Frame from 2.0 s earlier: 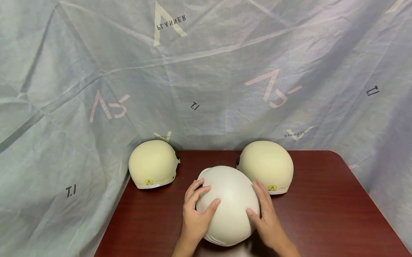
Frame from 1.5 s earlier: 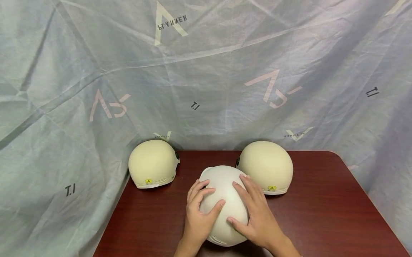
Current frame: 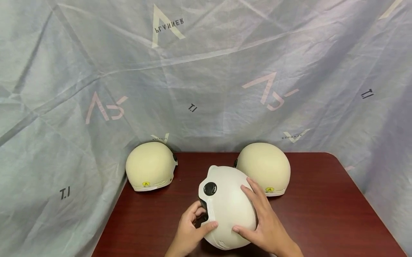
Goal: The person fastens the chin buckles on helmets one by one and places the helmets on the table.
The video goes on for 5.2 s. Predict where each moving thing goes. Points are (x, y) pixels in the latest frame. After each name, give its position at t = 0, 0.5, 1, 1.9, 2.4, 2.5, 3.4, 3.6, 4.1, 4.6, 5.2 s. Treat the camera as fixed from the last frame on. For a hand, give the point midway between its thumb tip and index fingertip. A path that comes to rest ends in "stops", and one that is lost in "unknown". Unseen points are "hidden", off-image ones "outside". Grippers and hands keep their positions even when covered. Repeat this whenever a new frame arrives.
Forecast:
white helmet with chin strap: (228, 207) (222, 204) (225, 203) (225, 200) (227, 199) (227, 198) (227, 201) (226, 201) (225, 201) (225, 201) (226, 206)
left hand: (216, 213) (215, 206) (225, 208) (221, 227) (223, 228) (225, 229) (213, 210) (213, 212) (219, 218) (220, 225) (221, 238)
right hand: (240, 208) (231, 212) (233, 215) (244, 210) (249, 212) (248, 213) (247, 222) (244, 224) (241, 220) (242, 224) (249, 226)

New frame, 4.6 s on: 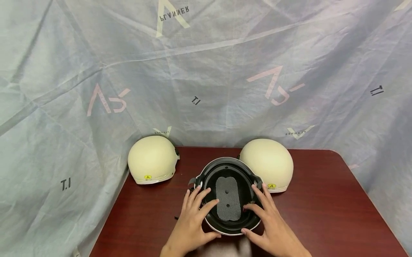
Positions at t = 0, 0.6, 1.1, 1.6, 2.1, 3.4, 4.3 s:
left hand: (222, 220) (224, 233) (227, 237) (230, 238) (228, 231) (235, 208) (234, 210)
right hand: (244, 220) (252, 222) (247, 211) (248, 211) (240, 202) (236, 209) (236, 213)

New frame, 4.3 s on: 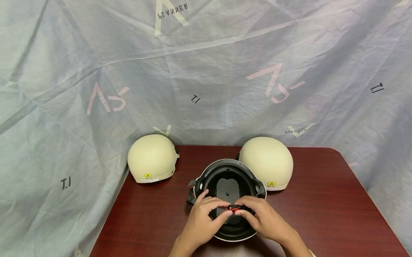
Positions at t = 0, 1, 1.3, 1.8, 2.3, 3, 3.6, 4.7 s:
left hand: (234, 208) (208, 197) (194, 194) (200, 222) (197, 223) (157, 198) (127, 206) (182, 193)
right hand: (236, 212) (240, 203) (240, 203) (242, 202) (242, 202) (242, 203) (247, 203) (256, 207)

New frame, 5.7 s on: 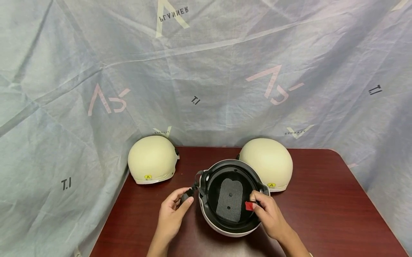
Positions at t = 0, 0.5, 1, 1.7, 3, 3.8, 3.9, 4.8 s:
white helmet with chin strap: (233, 198) (232, 199) (232, 198) (233, 198) (235, 207) (234, 211) stops
left hand: (194, 193) (190, 199) (197, 201) (212, 205) (240, 211) (240, 208) (241, 209) (246, 210)
right hand: (256, 209) (256, 209) (258, 207) (260, 203) (262, 201) (263, 200) (264, 199) (266, 198)

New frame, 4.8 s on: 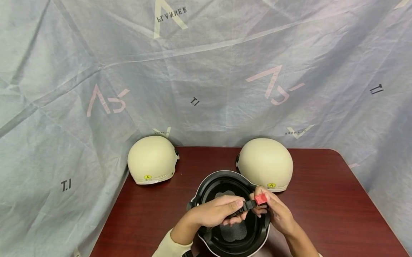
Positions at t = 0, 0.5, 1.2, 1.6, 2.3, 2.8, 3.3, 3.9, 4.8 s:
left hand: (244, 212) (244, 211) (250, 211) (249, 212) (250, 212) (248, 210) (248, 209) (243, 203) (235, 201)
right hand: (265, 200) (264, 202) (262, 204) (262, 204) (262, 205) (263, 204) (262, 205) (257, 202) (254, 197)

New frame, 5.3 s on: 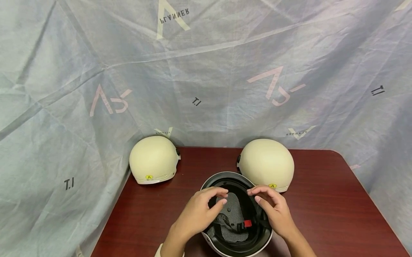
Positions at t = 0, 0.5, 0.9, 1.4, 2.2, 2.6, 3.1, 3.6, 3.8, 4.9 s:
white helmet with chin strap: (234, 214) (234, 214) (234, 214) (234, 214) (234, 212) (234, 212) (232, 212) (231, 209) (232, 208) (228, 204)
left hand: (230, 196) (215, 197) (224, 209) (224, 206) (213, 222) (217, 227) (233, 235) (250, 238) (246, 240) (232, 228)
right hand: (256, 195) (257, 195) (251, 196) (250, 192) (259, 193) (258, 194) (257, 194) (266, 188) (263, 186) (256, 190)

